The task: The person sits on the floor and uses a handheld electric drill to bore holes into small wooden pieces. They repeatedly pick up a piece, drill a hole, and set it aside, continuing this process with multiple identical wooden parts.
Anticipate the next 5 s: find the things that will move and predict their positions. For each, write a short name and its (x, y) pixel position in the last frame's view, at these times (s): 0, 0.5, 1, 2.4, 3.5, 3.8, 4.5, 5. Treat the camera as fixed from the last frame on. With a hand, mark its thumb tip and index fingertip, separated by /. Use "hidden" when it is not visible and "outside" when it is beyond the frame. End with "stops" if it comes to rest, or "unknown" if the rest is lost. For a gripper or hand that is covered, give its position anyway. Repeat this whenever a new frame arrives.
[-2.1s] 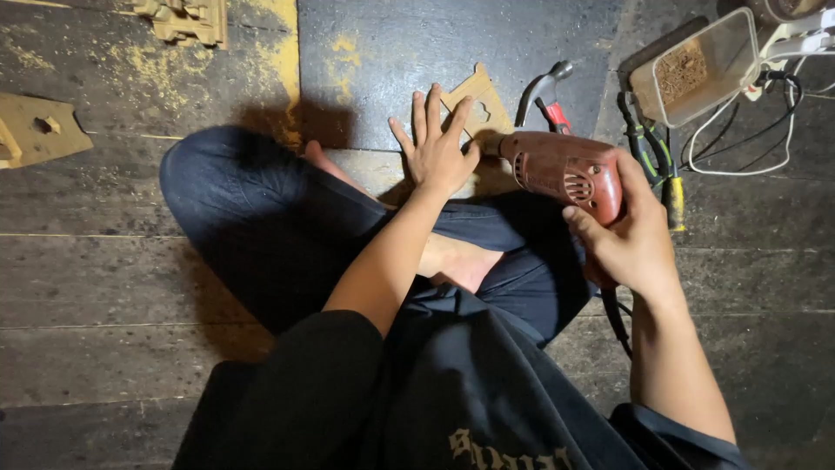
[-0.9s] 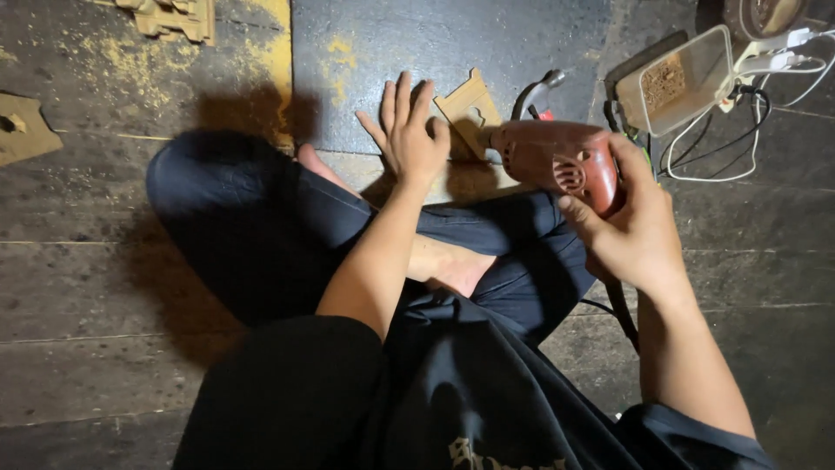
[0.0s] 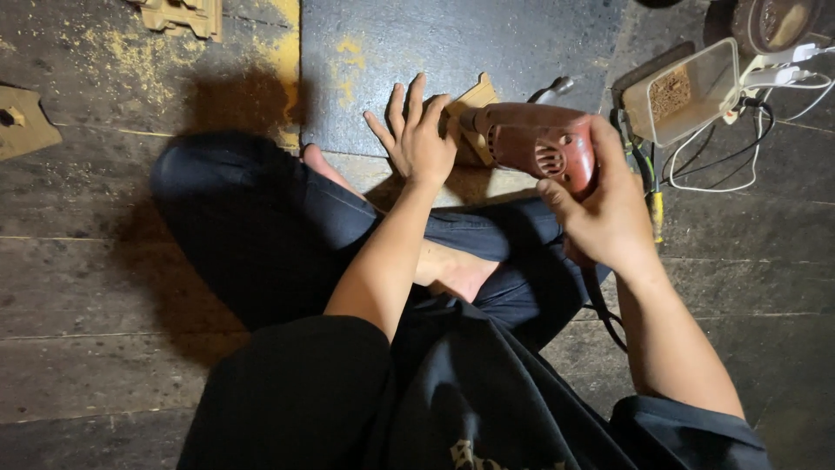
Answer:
red electric drill: (538, 141) (518, 139) (559, 156) (542, 163) (712, 303) (680, 346) (625, 320) (624, 314)
flat wooden piece with cutout: (475, 112) (475, 101) (477, 113) (477, 116) (462, 137) (465, 127) outside outside
left hand: (447, 123)/(453, 104) (457, 135)/(450, 99) (451, 145)/(449, 97) (464, 145)/(447, 98) (448, 144)/(436, 94) (485, 155)/(449, 102) outside outside
right hand: (542, 189)/(578, 118) (527, 193)/(547, 110) (563, 204)/(605, 136) (549, 206)/(582, 140) (699, 347)/(767, 326) (668, 372)/(657, 349) (613, 340)/(606, 317) (613, 329)/(631, 374)

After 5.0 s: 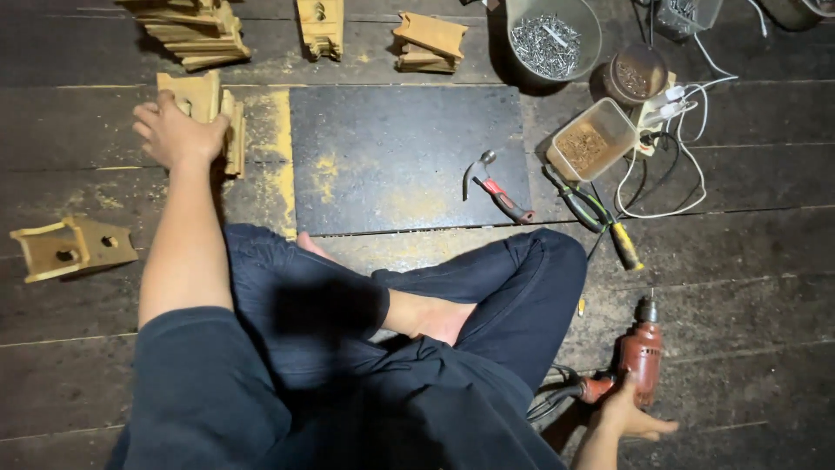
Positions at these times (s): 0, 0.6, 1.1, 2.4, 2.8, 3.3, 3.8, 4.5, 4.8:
red electric drill: (639, 356) (637, 360) (637, 360) (636, 373) (645, 370) (663, 366) (703, 334) (502, 247) (492, 240)
flat wooden piece with cutout: (189, 102) (193, 127) stops
flat wooden piece with cutout: (320, 18) (320, 18) (320, 13) (428, 160) (432, 200) (419, 199) (422, 196) stops
left hand: (225, 115)/(170, 99) (270, 47)/(226, 5) (341, 25)/(307, 6) (418, 181)/(435, 144) (436, 218)/(428, 187) (426, 218)/(407, 193) (404, 217)/(393, 194) (423, 221)/(406, 189) (424, 220)/(406, 188)
right hand: (634, 375)/(677, 429) (517, 232)/(548, 199) (512, 223)/(531, 201) (648, 406)/(638, 396) (662, 402)/(636, 381) (663, 390)/(652, 381) (685, 383)/(701, 342) (506, 279)/(534, 238) (498, 270)/(525, 230)

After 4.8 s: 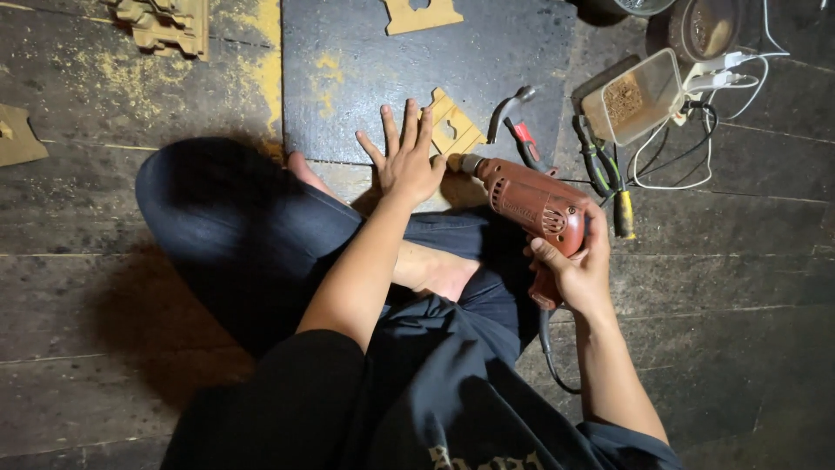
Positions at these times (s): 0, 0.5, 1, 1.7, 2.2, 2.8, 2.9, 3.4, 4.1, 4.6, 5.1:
red electric drill: (534, 204) (528, 202) (513, 198) (491, 175) (521, 158) (496, 126) (495, 127) (482, 126) (479, 119) (518, 152) (508, 152)
left hand: (443, 157)/(426, 111) (446, 157)/(425, 109) (451, 161)/(424, 110) (416, 175)/(423, 110) (408, 136)/(408, 102) (416, 129)/(412, 109) (416, 129)/(413, 110) (423, 126)/(413, 110) (441, 142)/(422, 104) (432, 149)/(415, 101) (435, 146)/(413, 102)
right hand: (535, 240)/(574, 200) (528, 237)/(568, 194) (515, 235)/(552, 186) (500, 223)/(521, 164) (535, 199)/(564, 136) (510, 168)/(538, 112) (507, 170)/(536, 115) (491, 174)/(518, 108) (491, 174)/(511, 107) (520, 193)/(549, 135) (512, 195)/(541, 135)

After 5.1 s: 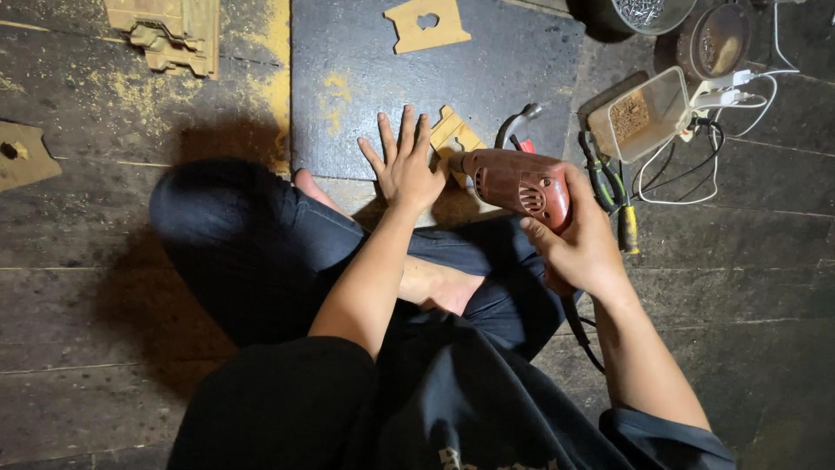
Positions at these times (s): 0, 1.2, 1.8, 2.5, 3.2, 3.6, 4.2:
red electric drill: (519, 184) (592, 206) (567, 220) (540, 209) (531, 206) (524, 200) (532, 193)
left hand: (444, 162)/(423, 118) (446, 162)/(437, 118) (442, 165)/(452, 133) (457, 171)/(445, 134) (453, 173)/(445, 133) (452, 178)/(443, 133) (444, 185)/(444, 134)
right hand: (522, 219)/(551, 159) (595, 244)/(644, 187) (567, 258)/(614, 208) (545, 242)/(583, 194) (531, 240)/(570, 183) (525, 238)/(555, 176) (535, 235)/(563, 167)

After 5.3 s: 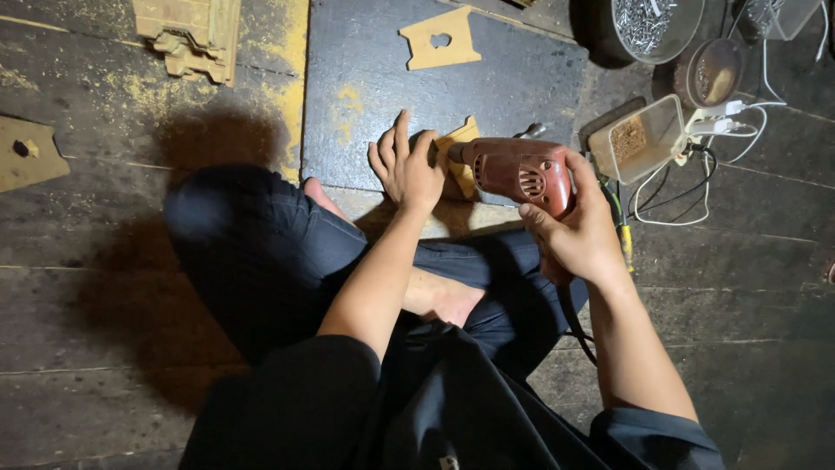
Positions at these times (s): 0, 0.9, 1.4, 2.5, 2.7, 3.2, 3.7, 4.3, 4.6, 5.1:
red electric drill: (519, 171) (504, 169) (540, 194) (521, 195) (516, 196) (559, 218) (601, 244) (613, 243) (616, 246) (604, 235)
flat wooden piece with cutout: (461, 151) (460, 149) (465, 155) (463, 153) (463, 152) (461, 154) (441, 138) outside outside outside
left hand: (441, 153)/(433, 138) (452, 170)/(430, 134) (448, 173)/(437, 132) (454, 178)/(437, 131) (447, 185)/(438, 133) (451, 179)/(439, 131) (466, 172)/(442, 124) (310, 12)/outside (259, 15)/outside (460, 88)/(449, 26)
right hand: (521, 205)/(552, 149) (508, 206)/(534, 142) (543, 228)/(581, 170) (513, 233)/(543, 170) (510, 234)/(537, 171) (556, 252)/(594, 192) (604, 284)/(597, 266) (614, 291)/(606, 263) (617, 293)/(610, 261) (604, 276)/(609, 258)

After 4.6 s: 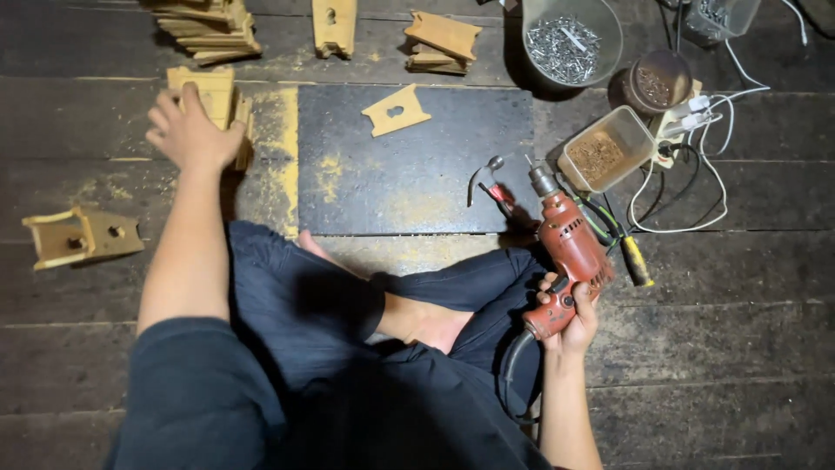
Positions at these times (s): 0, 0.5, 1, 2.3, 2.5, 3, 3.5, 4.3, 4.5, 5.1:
red electric drill: (571, 243) (569, 239) (565, 242) (561, 248) (560, 248) (561, 247) (561, 247) (554, 252) (531, 259) (492, 251)
flat wooden piece with cutout: (202, 99) (198, 116) stops
flat wooden piece with cutout: (395, 111) (401, 108) (406, 189) (404, 197) (404, 197) (404, 197) (405, 196) (409, 205) (420, 203) (428, 202)
left hand: (241, 121)/(190, 86) (411, 143)/(395, 103) (396, 174)/(401, 173) (404, 232)/(402, 205) (402, 231)/(400, 206) (399, 227)/(395, 205) (399, 224)/(398, 202) (409, 229)/(390, 206) (419, 225)/(402, 190) (422, 229)/(406, 191)
right hand: (581, 287)/(576, 261) (577, 278)/(583, 261) (572, 278)/(583, 260) (565, 278)/(582, 266) (564, 278)/(583, 266) (561, 278)/(583, 265) (561, 278)/(582, 265) (558, 283)/(578, 268) (534, 293)/(560, 267) (500, 285)/(533, 244)

